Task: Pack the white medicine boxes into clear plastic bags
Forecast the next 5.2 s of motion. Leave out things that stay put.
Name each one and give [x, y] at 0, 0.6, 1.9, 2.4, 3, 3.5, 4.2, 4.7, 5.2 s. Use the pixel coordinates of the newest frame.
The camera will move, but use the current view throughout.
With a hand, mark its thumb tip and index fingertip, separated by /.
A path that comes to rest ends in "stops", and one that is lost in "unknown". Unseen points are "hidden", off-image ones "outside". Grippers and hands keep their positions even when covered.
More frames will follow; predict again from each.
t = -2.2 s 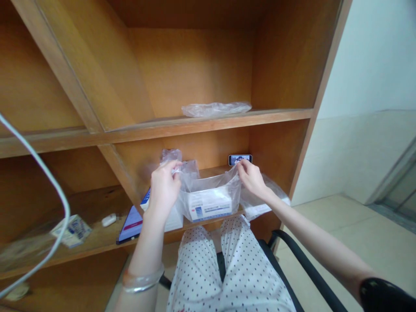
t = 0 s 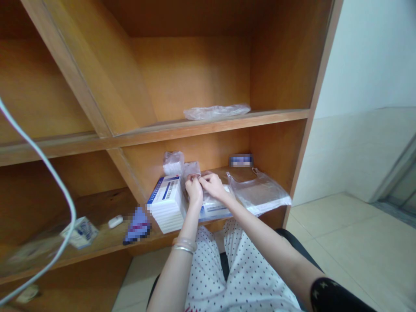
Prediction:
bunch of white medicine boxes: [213, 205] [213, 208] [213, 205] [214, 205] [216, 205] [216, 206] [213, 201] [206, 162] [198, 163]
clear plastic bag: [212, 201] [212, 204] [213, 203] [214, 204] [216, 203] [216, 205] [211, 200] [203, 160] [197, 161]
left hand: [196, 177]/[199, 177] [201, 180]/[205, 181] [213, 178]/[212, 178] [209, 183]/[213, 183] [212, 187]/[213, 190] [215, 189]/[215, 191] [190, 194]/[194, 192] [192, 194]/[194, 193] [195, 195]/[194, 193]
right hand: [201, 179]/[202, 188] [208, 187]/[205, 185] [220, 213]/[215, 211] [225, 217]/[220, 215] [222, 214]/[221, 214] [220, 209]/[223, 186] [219, 211]/[228, 193] [204, 165]/[217, 163] unknown

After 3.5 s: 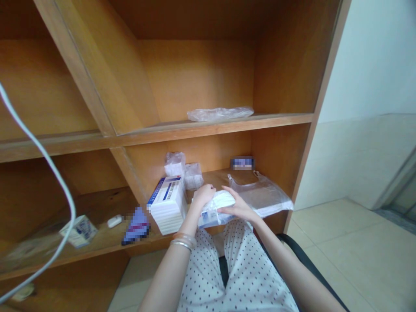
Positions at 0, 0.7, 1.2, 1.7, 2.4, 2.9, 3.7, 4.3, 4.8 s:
bunch of white medicine boxes: [216, 208] [213, 202] [207, 163] [200, 163] [190, 164] stops
clear plastic bag: [216, 206] [211, 201] [205, 161] [198, 161] [190, 162] stops
clear plastic bag: [261, 193] [261, 193] [261, 193] [261, 193] [261, 193] [261, 193] [261, 193] [258, 193] [226, 185]
left hand: [215, 190]/[215, 192] [190, 194]/[194, 192] [193, 195]/[195, 194] [195, 196]/[194, 193] [194, 189]/[190, 179] [193, 188]/[190, 176] [198, 190]/[192, 177] [201, 188]/[198, 179] [206, 189]/[205, 183]
right hand: [221, 211]/[223, 187] [219, 212]/[229, 195] [206, 165]/[218, 164] unknown

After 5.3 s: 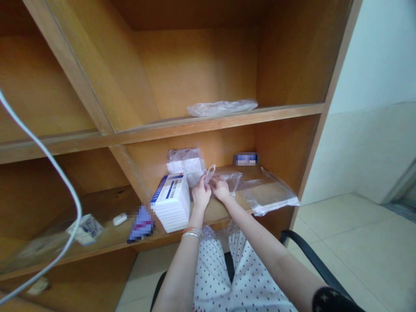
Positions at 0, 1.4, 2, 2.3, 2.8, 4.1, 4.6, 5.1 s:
clear plastic bag: [224, 181] [218, 186] [216, 189] [217, 191] [216, 195] [214, 179] stops
left hand: [207, 185]/[205, 176] [208, 186]/[207, 180] [205, 187]/[209, 183] [207, 186]/[210, 185] [204, 186]/[208, 187] [205, 179]/[206, 178] unknown
right hand: [213, 184]/[209, 181] [221, 182]/[220, 182] [219, 184]/[214, 177] [215, 186]/[212, 183] [217, 182]/[214, 186] [229, 171]/[227, 169] [225, 171]/[223, 170] [233, 171]/[231, 171]

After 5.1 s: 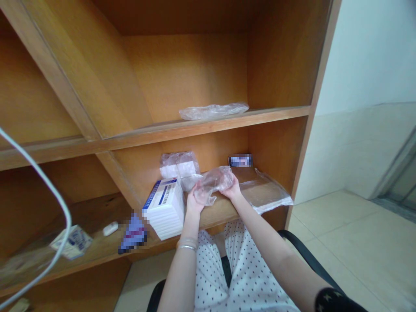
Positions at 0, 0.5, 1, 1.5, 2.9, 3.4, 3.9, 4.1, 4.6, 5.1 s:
clear plastic bag: [211, 184] [207, 185] [209, 186] [212, 179] [216, 197] [216, 203] [216, 204] [217, 204] [218, 204] [212, 205]
right hand: [228, 174]/[226, 174] [227, 178]/[224, 173] [224, 181]/[224, 175] [228, 175]/[227, 169] [219, 204]/[218, 205] [232, 206]/[230, 198] [226, 206]/[226, 194] [231, 207]/[232, 201] [223, 194]/[227, 193] [192, 196]/[195, 205]

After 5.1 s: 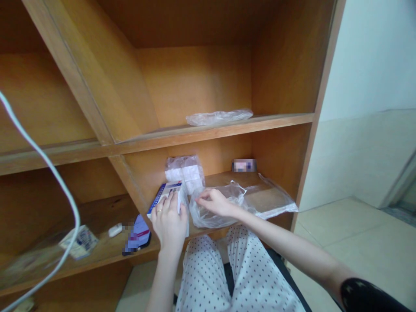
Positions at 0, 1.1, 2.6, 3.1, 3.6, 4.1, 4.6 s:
clear plastic bag: [216, 209] [217, 207] [220, 206] [220, 209] [218, 202] [218, 199] [211, 192]
bunch of white medicine boxes: [166, 198] [166, 197] [220, 201] stops
left hand: [182, 205]/[178, 194] [181, 209]/[182, 199] [192, 202]/[192, 202] [199, 212]/[197, 207] [188, 191]/[190, 186] [193, 183]/[193, 179] [177, 181]/[177, 176]

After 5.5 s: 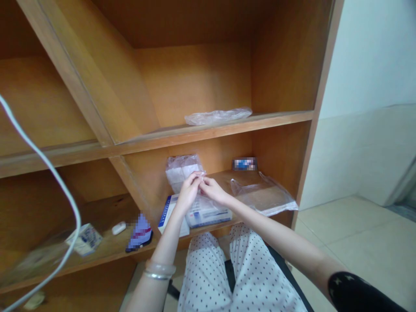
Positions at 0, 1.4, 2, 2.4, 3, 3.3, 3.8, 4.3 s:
clear plastic bag: [208, 206] [208, 209] [209, 208] [213, 210] [222, 207] [221, 196] [213, 185] [212, 183]
bunch of white medicine boxes: [209, 211] [209, 213] [209, 211] [213, 212] [222, 208] [222, 198] [213, 186] [212, 185]
left hand: [202, 178]/[205, 176] [196, 185]/[198, 191] [195, 191]/[198, 188] [205, 194]/[208, 193] [214, 181]/[214, 179] [206, 192]/[206, 185] [209, 197]/[207, 194] [213, 201]/[214, 200]

